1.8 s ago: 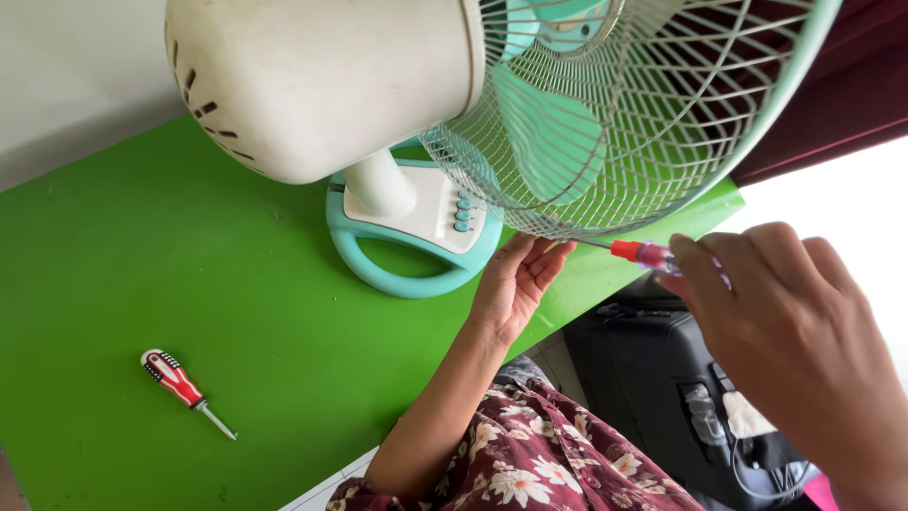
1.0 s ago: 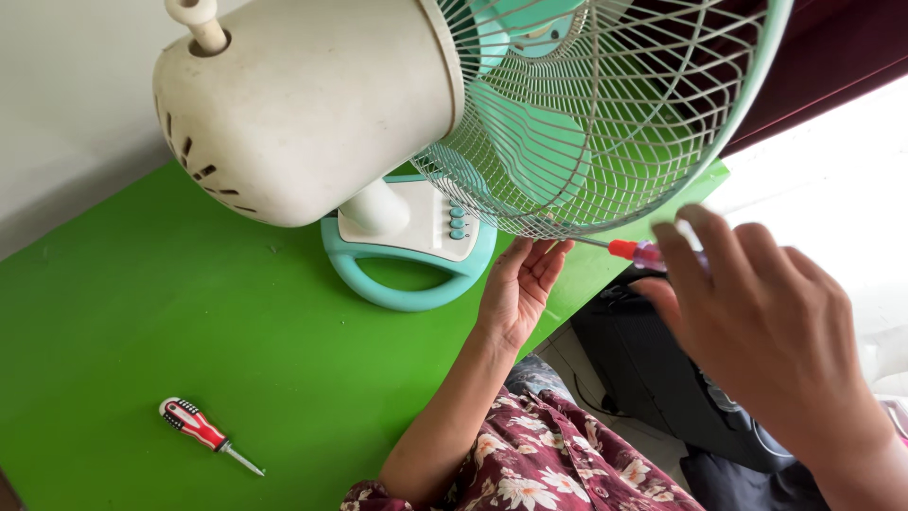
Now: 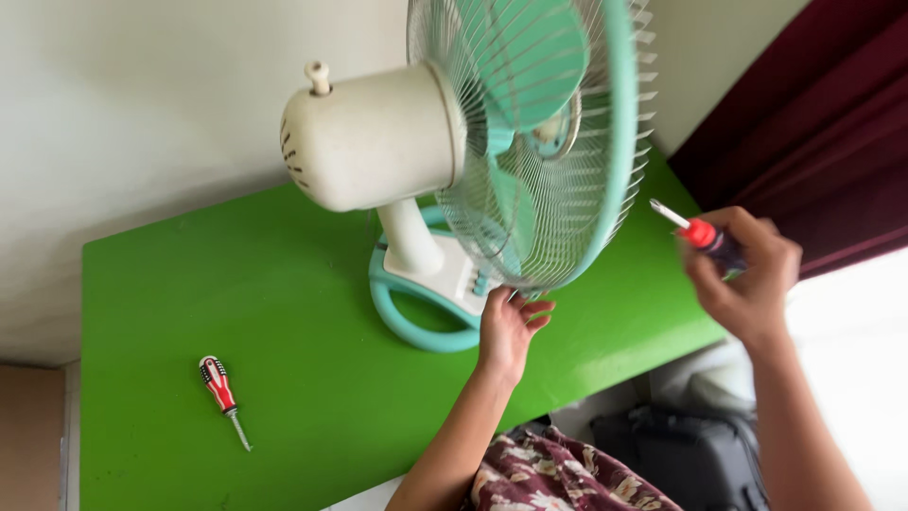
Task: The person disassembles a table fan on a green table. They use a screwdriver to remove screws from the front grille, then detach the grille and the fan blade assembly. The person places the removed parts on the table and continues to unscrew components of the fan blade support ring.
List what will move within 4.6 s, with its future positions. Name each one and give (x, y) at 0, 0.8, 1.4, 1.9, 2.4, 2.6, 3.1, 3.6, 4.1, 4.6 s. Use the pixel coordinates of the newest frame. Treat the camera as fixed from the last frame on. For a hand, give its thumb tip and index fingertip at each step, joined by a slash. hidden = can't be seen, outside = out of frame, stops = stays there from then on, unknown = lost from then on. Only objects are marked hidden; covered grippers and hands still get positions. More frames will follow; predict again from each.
screwdriver with purple and red handle: (702, 236) (635, 159) (644, 116) (664, 132) (653, 237) (661, 240) (654, 264) (615, 353) (589, 325) (577, 310)
white wire front grille: (582, 135) (593, 114) (568, 109) (597, 94) (596, 133) (607, 139) (583, 145) stops
teal plastic grille ring: (621, 128) (532, 126) (495, 118) (572, 89) (604, 116) (620, 122) (612, 165) stops
white and teal table fan: (433, 192) (445, 188) (429, 171) (445, 152) (452, 163) (453, 160) (442, 170) stops
left hand: (507, 285)/(524, 284) (602, 267)/(539, 255) (553, 292)/(431, 221) (549, 287)/(473, 196) (558, 281)/(479, 192) (570, 280)/(494, 187) (474, 268)/(452, 231) (491, 283)/(515, 283) (495, 278)/(522, 286) (513, 283)/(539, 295)
right hand: (691, 243)/(698, 230) (593, 177)/(588, 107) (599, 140)/(590, 61) (609, 135)/(619, 69) (609, 220)/(624, 172) (619, 225)/(626, 181) (613, 253)/(619, 242) (620, 377)/(634, 348) (623, 363)/(602, 317) (603, 342)/(615, 301)

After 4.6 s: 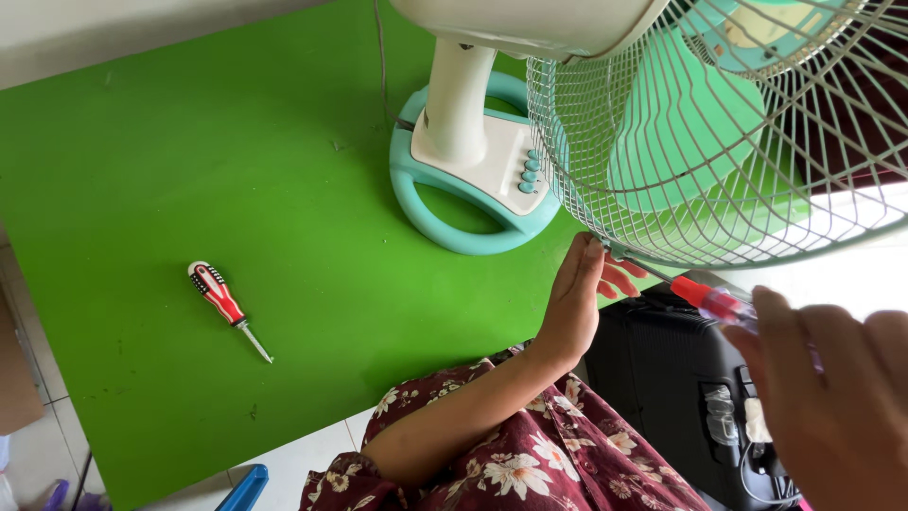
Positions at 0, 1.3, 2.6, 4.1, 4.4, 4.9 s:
screwdriver with purple and red handle: (704, 297) (688, 285) (676, 272) (680, 259) (677, 271) (676, 258)
left hand: (594, 242)/(620, 258) (584, 241)/(616, 245) (550, 171)/(625, 148) (553, 140)/(621, 101) (551, 144)/(630, 96) (532, 151)/(605, 107)
right hand: (740, 341)/(767, 295) (730, 332)/(736, 278) (725, 314)/(713, 283) (733, 295)/(719, 251) (719, 303)/(723, 264) (700, 277)/(781, 277)

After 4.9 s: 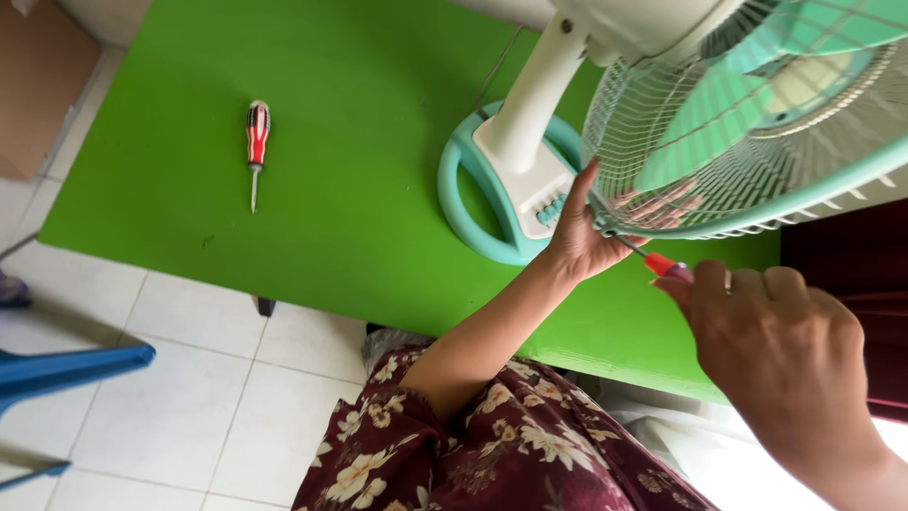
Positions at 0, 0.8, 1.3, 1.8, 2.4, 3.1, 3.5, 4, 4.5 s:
screwdriver with purple and red handle: (665, 267) (753, 263) (789, 310) (630, 297) (584, 289) (538, 345) (546, 331) (632, 311) (602, 292)
white wire front grille: (787, 106) (787, 106) (787, 106) (787, 106) (863, 107) (791, 135) (770, 149) (771, 154) (802, 148)
left hand: (592, 159)/(662, 170) (568, 166)/(623, 187) (686, 323)/(669, 275) (639, 309)/(621, 298) (573, 325)/(555, 298) (531, 375)/(509, 360) (545, 357)/(518, 337) (632, 317)/(635, 307) (608, 300)/(592, 295)
right hand: (677, 290)/(742, 318) (753, 278)/(786, 253) (742, 313)/(761, 273) (844, 253)/(907, 212) (844, 228)/outside (784, 218)/(860, 152) (793, 206)/(879, 140) (808, 203)/(903, 135) (821, 206)/(906, 143)

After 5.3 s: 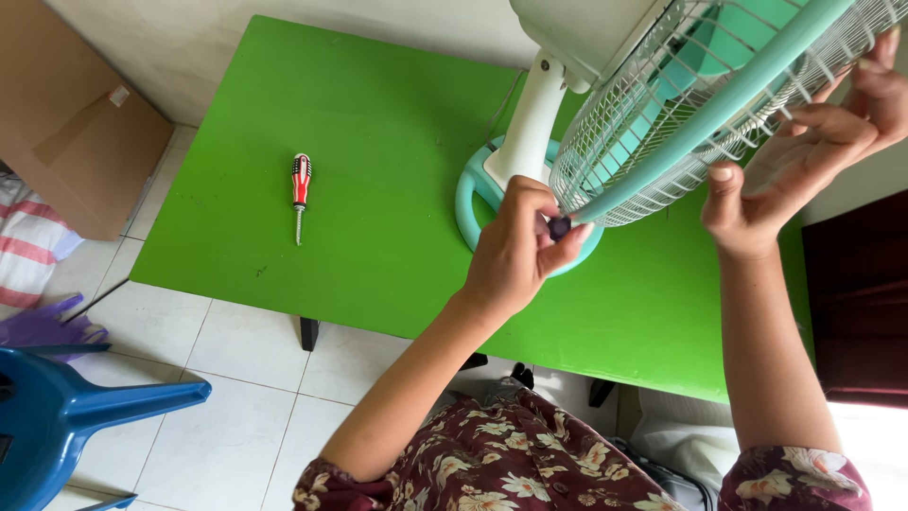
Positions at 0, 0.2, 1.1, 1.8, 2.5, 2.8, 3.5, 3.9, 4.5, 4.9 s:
screwdriver with purple and red handle: (559, 226) (552, 219) (534, 231) (516, 219) (546, 214) (553, 225) (529, 256) (498, 271) (481, 332) (474, 356)
white wire front grille: (759, 121) (752, 124) (723, 132) (712, 131) (741, 141) (732, 135) (769, 129) (775, 159) (749, 277) (747, 343)
left hand: (585, 225)/(553, 207) (572, 227)/(549, 200) (552, 241)/(534, 213) (533, 232)/(513, 198) (564, 221)/(553, 201) (553, 229)/(553, 206) (545, 246)/(530, 246) (492, 279)/(477, 286) (577, 302)/(542, 321) (532, 299)/(516, 323)
right hand: (719, 163)/(795, 106) (718, 161)/(794, 106) (724, 153)/(828, 104) (762, 140)/(748, 110) (796, 146)/(771, 142) (763, 137)/(778, 102) (739, 191)/(812, 146) (806, 232)/(872, 190) outside outside

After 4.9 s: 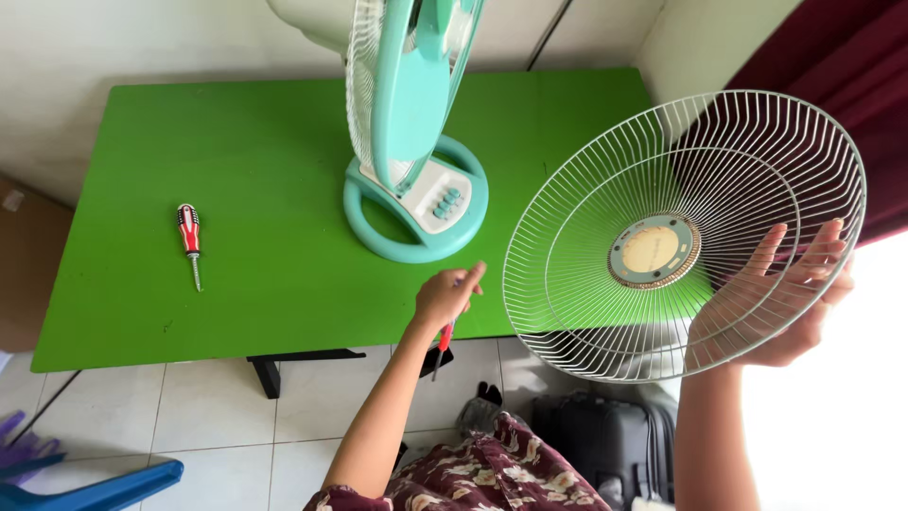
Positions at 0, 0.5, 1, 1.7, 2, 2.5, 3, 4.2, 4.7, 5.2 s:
screwdriver with purple and red handle: (445, 336) (342, 388) (286, 346) (223, 299) (200, 282) (216, 210) (264, 236) (442, 225) (447, 219) (460, 223)
white wire front grille: (664, 244) (506, 305) (334, 290) (307, 226) (322, 211) (305, 175) (271, 207) stops
teal plastic grille ring: (390, 78) (390, 78) (390, 78) (390, 78) (390, 78) (390, 78) (390, 78) (390, 78) (367, 115) (344, 104)
left hand: (481, 268)/(475, 295) (374, 337)/(379, 347) (218, 335)/(217, 341) (215, 258)/(210, 268) (233, 231)/(228, 244) (238, 198)/(228, 221) (294, 233)/(273, 242) (433, 203)/(453, 200) (459, 203)/(470, 200) (454, 184)/(467, 188)
right hand: (824, 293)/(830, 255) (638, 340)/(622, 323) (438, 291)/(450, 270) (393, 241)/(399, 220) (405, 233)/(416, 210) (386, 249)/(409, 227) (291, 285)/(304, 261) (442, 240)/(449, 226) (451, 238)/(458, 215) (470, 254)/(459, 234)

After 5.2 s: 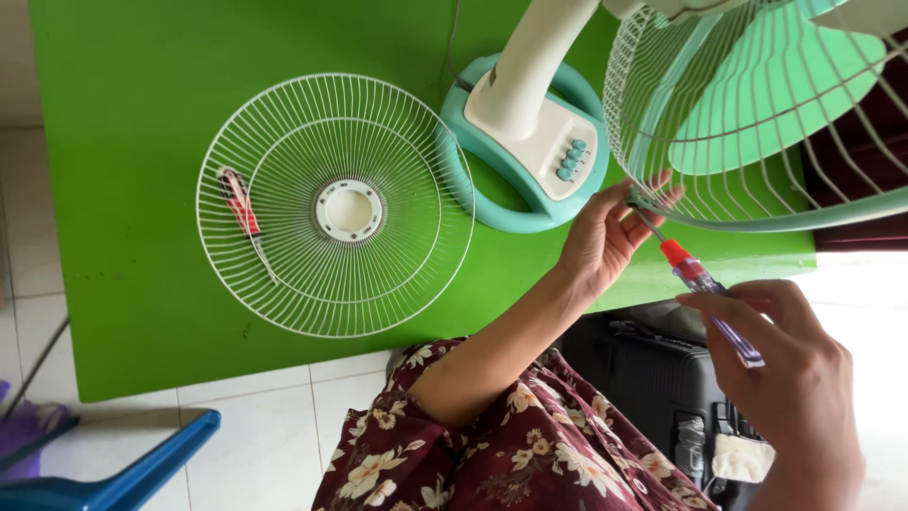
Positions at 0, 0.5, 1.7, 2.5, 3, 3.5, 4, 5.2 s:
screwdriver with purple and red handle: (688, 271) (716, 294) (663, 277) (565, 287) (489, 222) (475, 205) (508, 175) (316, 260)
teal plastic grille ring: (773, 220) (809, 161) (629, 183) (444, 239) (370, 207) (352, 189) (348, 180) (348, 180)
left hand: (628, 181)/(638, 182) (624, 207)/(637, 201) (545, 244)/(528, 218) (323, 322)/(309, 292) (262, 267)/(246, 256) (248, 260)/(233, 251) (199, 246)/(207, 226) (324, 253)/(302, 256)
right hand: (706, 319)/(694, 292) (742, 331)/(744, 297) (647, 274)/(655, 260) (546, 282)/(565, 250) (471, 222)/(493, 187) (453, 209)/(476, 169) (484, 169)/(497, 165) (354, 318)/(350, 286)

